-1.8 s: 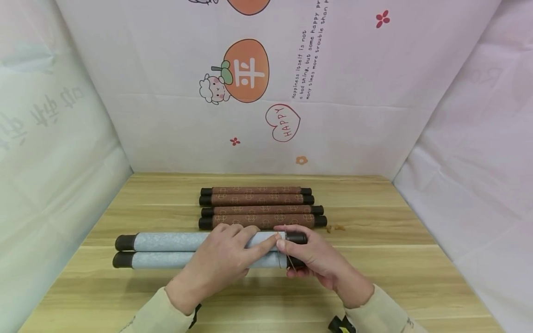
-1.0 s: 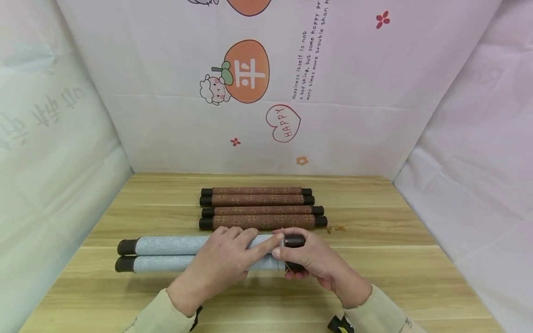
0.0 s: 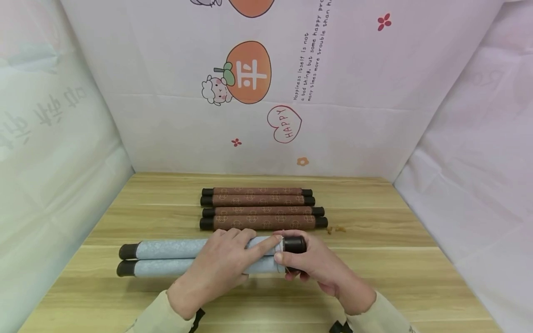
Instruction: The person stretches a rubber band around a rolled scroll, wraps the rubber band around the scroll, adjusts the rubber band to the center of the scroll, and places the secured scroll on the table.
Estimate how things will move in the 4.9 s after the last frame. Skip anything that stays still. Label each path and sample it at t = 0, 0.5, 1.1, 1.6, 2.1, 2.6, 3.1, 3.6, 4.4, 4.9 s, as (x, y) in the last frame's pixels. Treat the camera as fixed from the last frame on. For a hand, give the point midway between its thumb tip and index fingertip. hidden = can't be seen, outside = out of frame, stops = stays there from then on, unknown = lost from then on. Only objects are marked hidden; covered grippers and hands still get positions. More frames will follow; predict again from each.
tan rubber band: (282, 255) (280, 253) (279, 251) (278, 245) (280, 243) (280, 243) (278, 244) (278, 244) (282, 251) (282, 250)
left hand: (270, 260) (269, 257) (270, 256) (266, 247) (266, 246) (267, 246) (268, 247) (267, 248) (271, 254) (269, 249)
right hand: (280, 245) (282, 252) (285, 248) (284, 250) (284, 250) (286, 251) (289, 252) (296, 250) (287, 247) (284, 249)

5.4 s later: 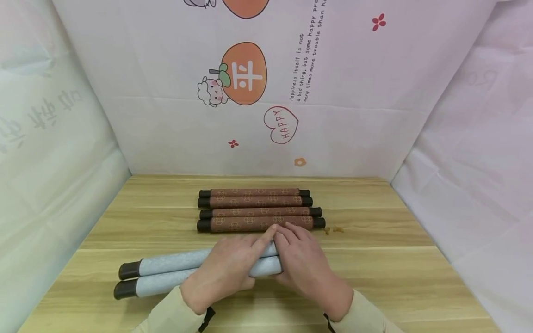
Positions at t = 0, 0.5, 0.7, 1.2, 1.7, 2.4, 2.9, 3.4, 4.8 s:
light blue rolled scroll: (210, 266) (214, 267) (216, 268) (216, 267) (217, 266) (221, 267) (228, 265) (234, 264) (240, 262)
tan rubber band: hidden hidden hidden (275, 258) (275, 258) (277, 260) (281, 260) (287, 259) (295, 258)
left hand: (270, 253) (276, 255) (279, 255) (271, 251) (271, 251) (269, 257) (252, 257) (237, 258) (232, 264)
right hand: (278, 252) (273, 256) (271, 257) (276, 260) (279, 258) (285, 259) (289, 261) (292, 262) (299, 260)

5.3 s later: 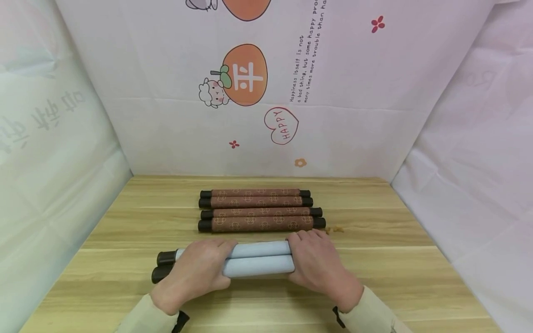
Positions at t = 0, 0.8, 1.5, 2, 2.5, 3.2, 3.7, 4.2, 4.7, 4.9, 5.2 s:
light blue rolled scroll: (243, 260) (253, 262) (248, 260) (247, 259) (248, 260) (249, 259) (252, 260) (257, 260) (257, 261) (253, 259) (248, 258)
tan rubber band: hidden hidden hidden (290, 256) (290, 257) hidden hidden hidden hidden hidden (276, 255)
left hand: (236, 262) (244, 265) (241, 263) (240, 262) (239, 263) (241, 263) (244, 263) (249, 262) (250, 262) (246, 262) (241, 260)
right hand: (296, 259) (278, 265) (283, 260) (298, 257) (299, 259) (292, 260) (285, 260) (277, 263) (269, 264) (271, 262) (286, 257)

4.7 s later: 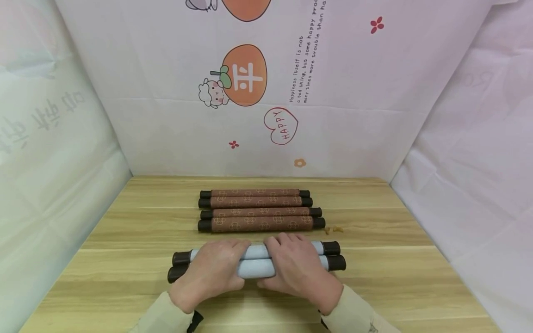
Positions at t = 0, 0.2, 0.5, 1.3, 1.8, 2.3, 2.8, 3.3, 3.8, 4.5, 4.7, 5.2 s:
tan rubber band: hidden hidden (276, 254) hidden hidden hidden (273, 265) (270, 259) (274, 257) hidden hidden hidden
left hand: (250, 262) (246, 262) (241, 260) (244, 262) (248, 264) (249, 267) (247, 266) (243, 264) (237, 264) (241, 265) (243, 266) (246, 265)
right hand: (269, 263) (271, 261) (286, 256) (287, 260) (276, 264) (267, 265) (267, 263) (283, 260) (287, 260) (281, 264) (276, 265) (267, 266)

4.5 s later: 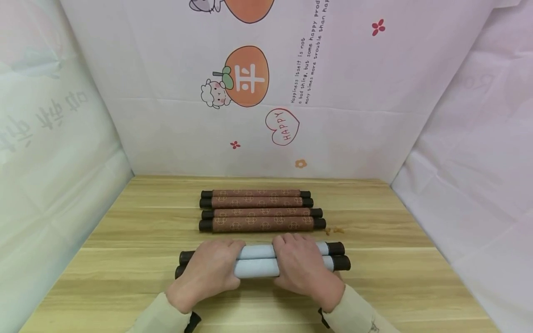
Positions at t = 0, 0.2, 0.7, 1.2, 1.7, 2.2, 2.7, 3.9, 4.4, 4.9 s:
right hand: (282, 264) (276, 265) (268, 266) (263, 264) (279, 258) (281, 261) (275, 261) (269, 260) stops

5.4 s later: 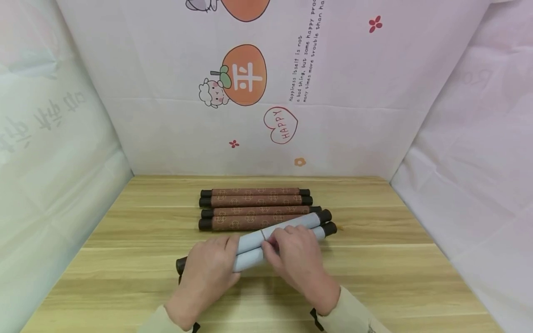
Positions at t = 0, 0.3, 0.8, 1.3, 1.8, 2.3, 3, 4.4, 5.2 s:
light blue rolled scroll: (260, 246) (259, 243) (255, 238) (242, 231) (205, 210) (158, 206) (131, 215) (128, 228) (125, 233)
tan rubber band: (264, 239) (264, 234) (261, 235) (245, 228) (207, 208) (160, 204) (133, 211) (131, 225) (129, 225)
left hand: (241, 252) (243, 250) (239, 247) (227, 243) (200, 227) (157, 227) (131, 238) (133, 242) (240, 225)
right hand: (273, 245) (277, 240) (276, 241) (287, 238) (295, 238) (301, 234) (302, 235) (305, 236) (290, 217)

